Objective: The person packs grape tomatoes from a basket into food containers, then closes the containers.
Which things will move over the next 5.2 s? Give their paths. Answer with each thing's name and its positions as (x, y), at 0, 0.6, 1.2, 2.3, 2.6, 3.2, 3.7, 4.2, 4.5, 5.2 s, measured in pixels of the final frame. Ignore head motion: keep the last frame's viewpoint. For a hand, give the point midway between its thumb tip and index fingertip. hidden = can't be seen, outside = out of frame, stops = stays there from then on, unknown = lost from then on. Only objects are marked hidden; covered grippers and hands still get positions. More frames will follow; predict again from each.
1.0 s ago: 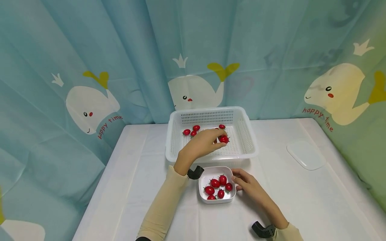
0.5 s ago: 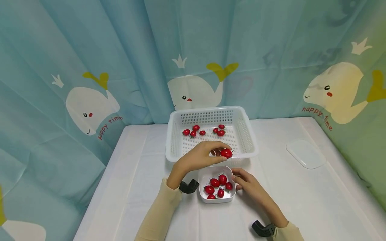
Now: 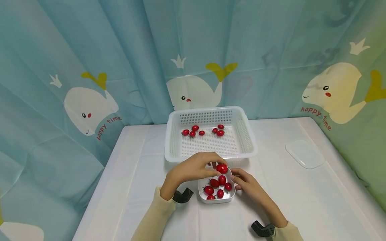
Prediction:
red grape tomato: (222, 169) (217, 176) (219, 188) stops
left hand: (224, 171) (218, 179) (219, 190) (221, 189) (220, 183) (212, 158) (205, 129) (199, 124) (197, 125) (190, 134)

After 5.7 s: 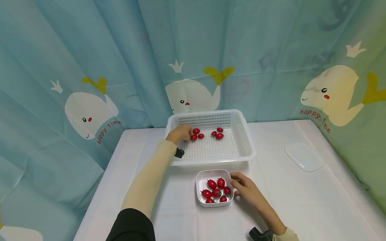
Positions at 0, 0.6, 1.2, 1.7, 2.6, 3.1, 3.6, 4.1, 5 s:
red grape tomato: hidden (194, 125) (198, 117) (200, 126) (205, 146) (215, 165) (218, 188) (216, 193) (214, 196)
left hand: (190, 139) (197, 127) (200, 116) (199, 120) (208, 148) (217, 167) (220, 190) (220, 197) (216, 198)

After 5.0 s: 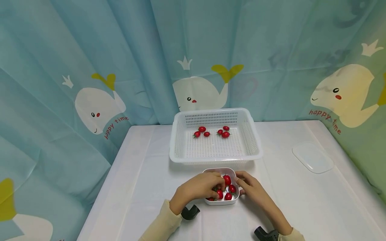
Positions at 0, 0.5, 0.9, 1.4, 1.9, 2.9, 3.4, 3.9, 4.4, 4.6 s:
red grape tomato: (197, 134) (197, 134) (197, 134) (197, 134) (197, 134) (197, 134) (198, 133) (200, 127) (202, 125) (202, 123)
left hand: (221, 197) (221, 191) (222, 172) (210, 148) (205, 135) (198, 129) (197, 135) (200, 131) (203, 127) (204, 125)

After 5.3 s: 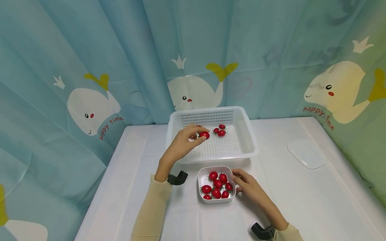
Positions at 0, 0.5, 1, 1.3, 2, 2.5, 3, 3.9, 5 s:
red grape tomato: (204, 135) (212, 152) (215, 175) (218, 185) (219, 190) (221, 190) stops
left hand: (207, 136) (213, 153) (217, 177) (218, 184) (218, 186) (220, 188) (221, 185) (224, 151) (223, 121)

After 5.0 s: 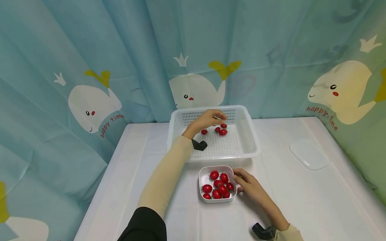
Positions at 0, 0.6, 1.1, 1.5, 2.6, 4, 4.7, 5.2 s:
red grape tomato: (218, 130) (218, 130) (220, 132) (219, 132) (221, 130) (228, 153) (226, 176) (221, 183)
left hand: (225, 120) (220, 124) (221, 131) (221, 133) (223, 132) (227, 154) (224, 175) (221, 183)

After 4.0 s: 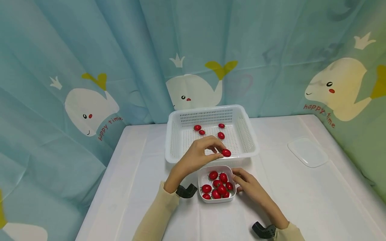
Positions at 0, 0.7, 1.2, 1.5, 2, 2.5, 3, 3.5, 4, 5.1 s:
red grape tomato: (226, 153) (225, 176) (220, 183) (220, 185) (220, 185) stops
left hand: (225, 154) (223, 175) (220, 183) (219, 184) (217, 185) (220, 187) (221, 187) (222, 181) (221, 164) (220, 134)

